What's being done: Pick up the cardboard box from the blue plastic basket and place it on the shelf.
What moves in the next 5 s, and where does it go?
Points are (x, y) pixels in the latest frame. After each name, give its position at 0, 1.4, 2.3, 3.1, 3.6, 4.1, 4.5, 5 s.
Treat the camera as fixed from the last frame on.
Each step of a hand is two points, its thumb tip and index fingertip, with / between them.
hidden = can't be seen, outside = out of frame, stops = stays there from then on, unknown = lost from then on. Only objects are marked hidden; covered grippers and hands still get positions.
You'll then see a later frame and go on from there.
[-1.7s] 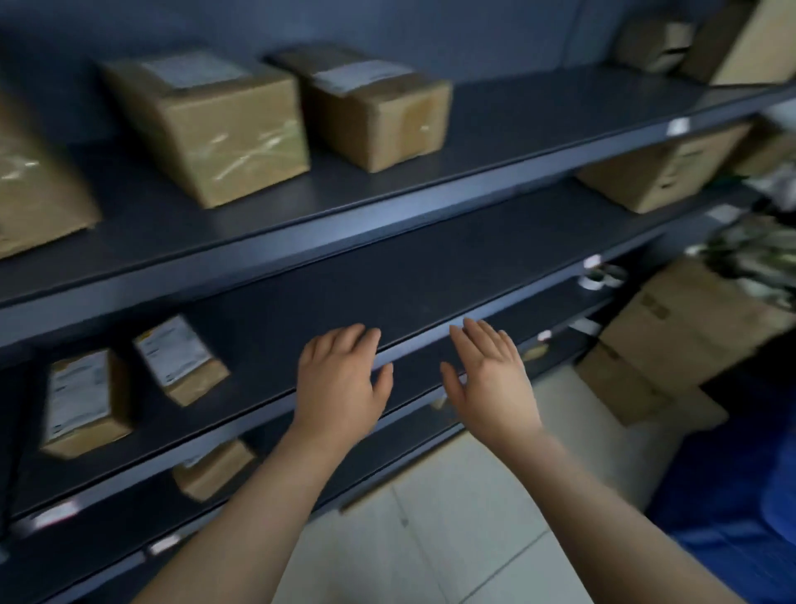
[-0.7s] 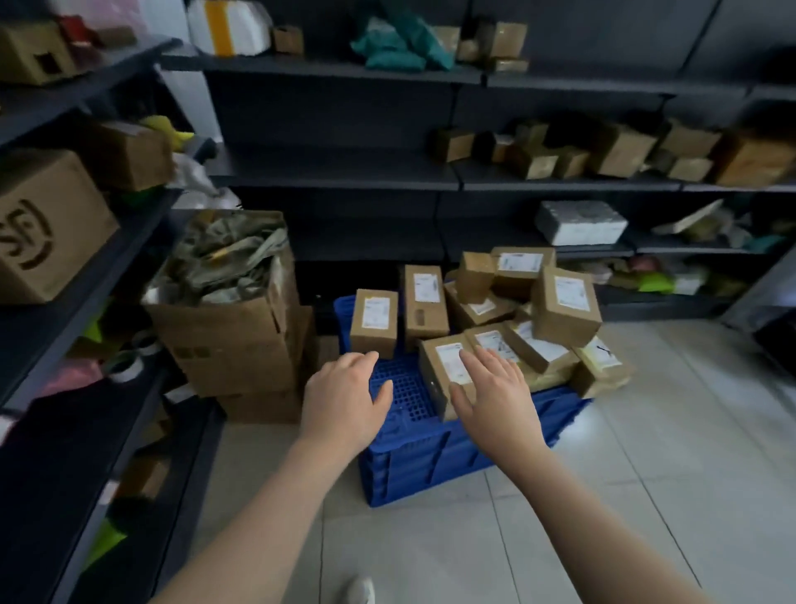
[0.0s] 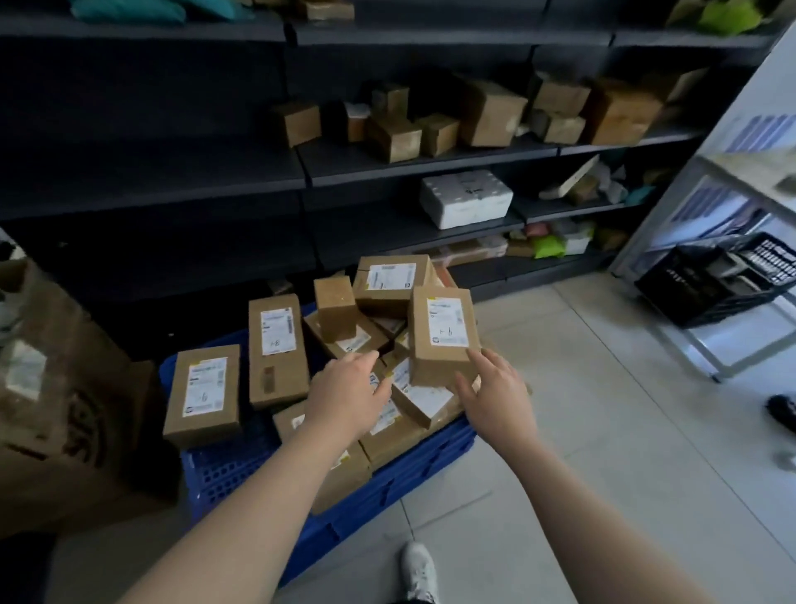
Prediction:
cardboard box marked 1-6: (443, 334) (339, 319) hidden hidden hidden hidden hidden hidden
left hand: (390, 371)/(375, 342) (341, 346)/(285, 316) unknown
right hand: (458, 371)/(464, 343) (372, 332)/(368, 292) unknown

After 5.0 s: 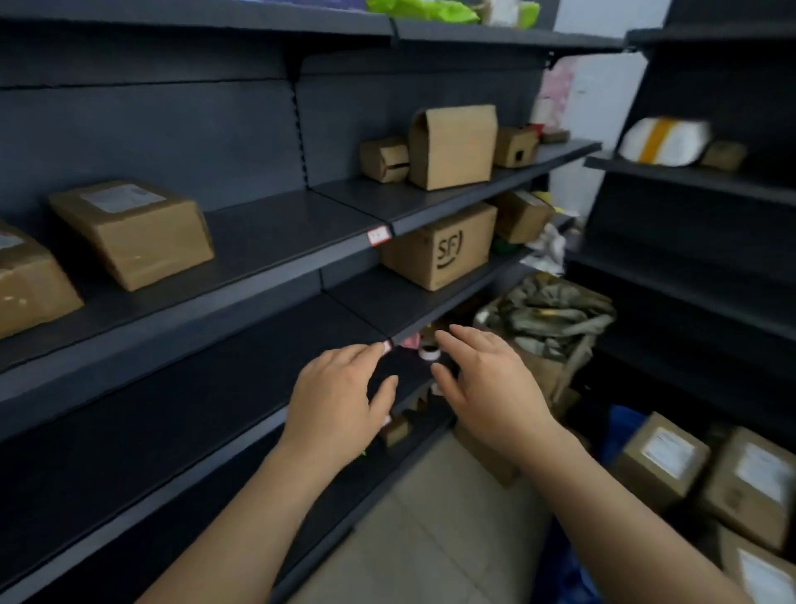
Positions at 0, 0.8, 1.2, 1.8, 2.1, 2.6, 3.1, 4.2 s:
cardboard box marked 1-6: (660, 460) (660, 460) (660, 460) (660, 460) (662, 454) (667, 406) (613, 314) (284, 189)
left hand: (396, 372)/(384, 335) outside (757, 465)/(739, 441) (654, 451)/(647, 424) (650, 460)/(634, 428) (682, 418)/(645, 387) (646, 332)/(611, 295) (294, 178)/(266, 157)
right hand: (434, 364)/(435, 330) outside outside (690, 472)/(690, 458) (669, 470)/(688, 456) (696, 423)/(701, 400) (654, 323)/(642, 291) (302, 157)/(292, 154)

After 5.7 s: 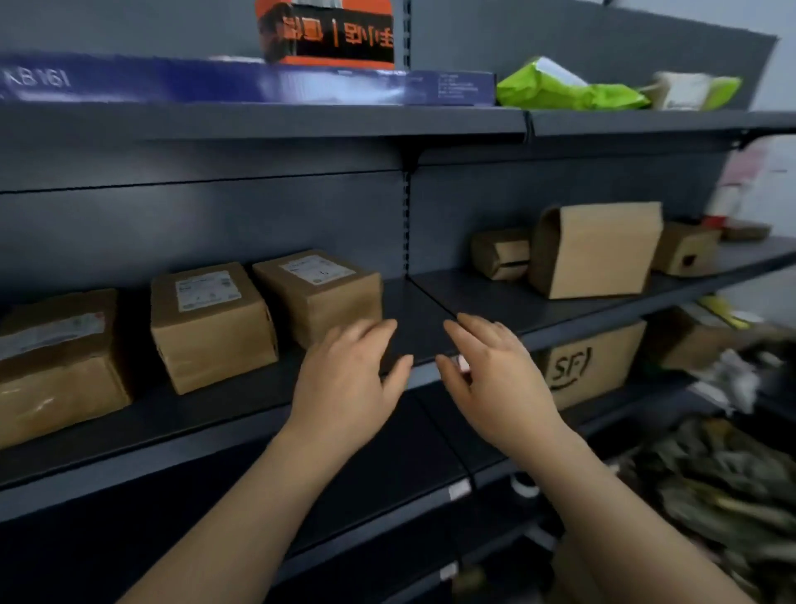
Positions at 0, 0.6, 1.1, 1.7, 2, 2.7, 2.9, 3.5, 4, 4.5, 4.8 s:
left hand: (410, 351)/(393, 313) outside unknown
right hand: (439, 359)/(447, 325) outside unknown

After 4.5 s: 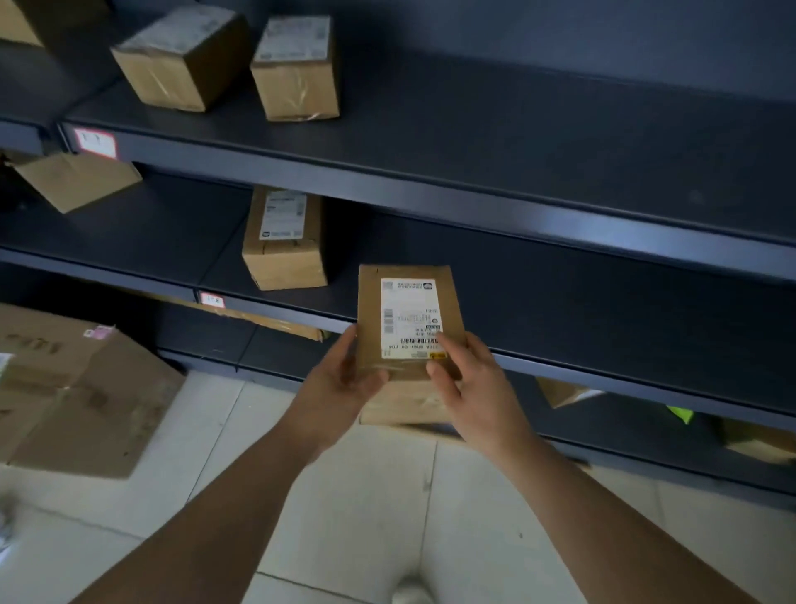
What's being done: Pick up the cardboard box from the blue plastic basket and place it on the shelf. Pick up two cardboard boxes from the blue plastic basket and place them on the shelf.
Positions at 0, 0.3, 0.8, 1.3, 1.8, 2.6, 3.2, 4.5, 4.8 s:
cardboard box with 1-8 written on the cardboard: (409, 340) (393, 287) (384, 249) (396, 265) stops
left hand: (385, 373)/(371, 321) (376, 306)/(361, 274) (369, 266)/(347, 241) (403, 303)/(400, 277) outside unknown
right hand: (431, 359)/(433, 328) (412, 294)/(413, 274) (400, 257)/(401, 240) (444, 303)/(450, 284) outside unknown

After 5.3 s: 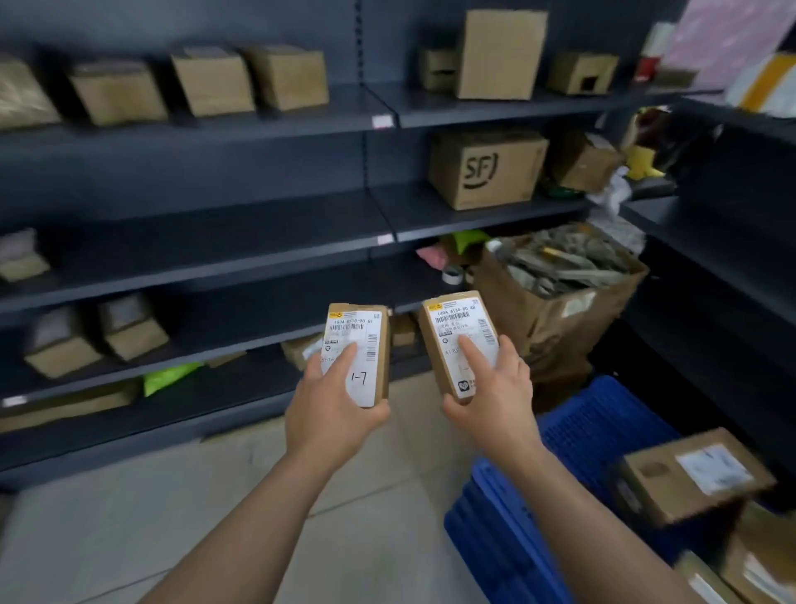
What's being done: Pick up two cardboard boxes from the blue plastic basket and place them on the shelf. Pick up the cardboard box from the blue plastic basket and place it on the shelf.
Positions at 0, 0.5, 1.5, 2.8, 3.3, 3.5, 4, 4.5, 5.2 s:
small cardboard box marked 1-7: (354, 354) (143, 291) (76, 240) (63, 223) (76, 234) (76, 234) hidden hidden hidden
small cardboard box with white label: (460, 342) (239, 260) (131, 229) (123, 225) (133, 225) (133, 225) hidden hidden hidden
left hand: (387, 397)/(351, 334) (177, 312)/(134, 277) (97, 250)/(75, 233) (91, 237)/(88, 228) (165, 228)/(169, 213) (231, 234)/(239, 219) (433, 315)/(448, 298) (600, 359)/(614, 346) (659, 458)/(670, 440)
right hand: (443, 390)/(464, 328) (234, 301)/(242, 249) (125, 254)/(135, 225) (122, 236)/(137, 220) (203, 230)/(220, 216) (268, 244)/(286, 227) (459, 343)/(491, 330) (638, 410)/(667, 412) (688, 488)/(721, 486)

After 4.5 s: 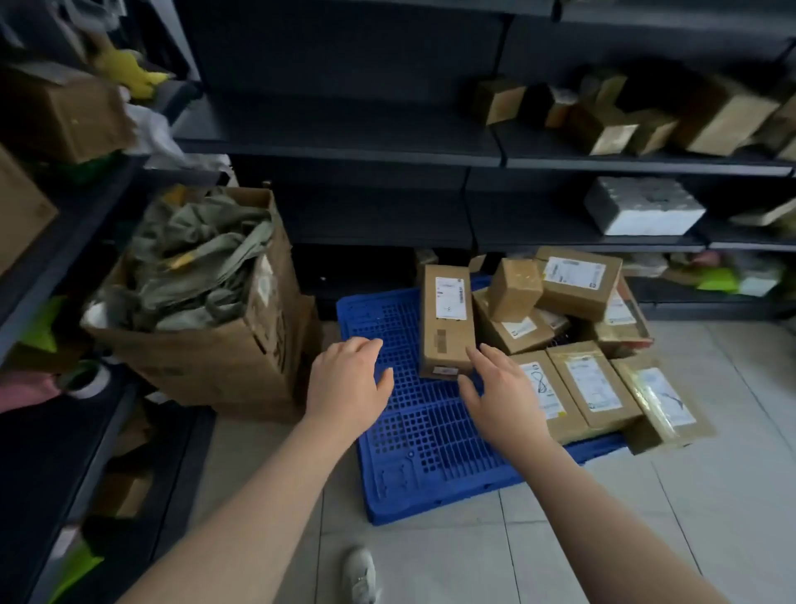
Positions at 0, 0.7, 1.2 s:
left hand: (392, 361)/(379, 330) (441, 336)/(429, 314) (443, 342)/(419, 313)
right hand: (462, 371)/(468, 343) (467, 334)/(472, 311) (450, 334)/(461, 309)

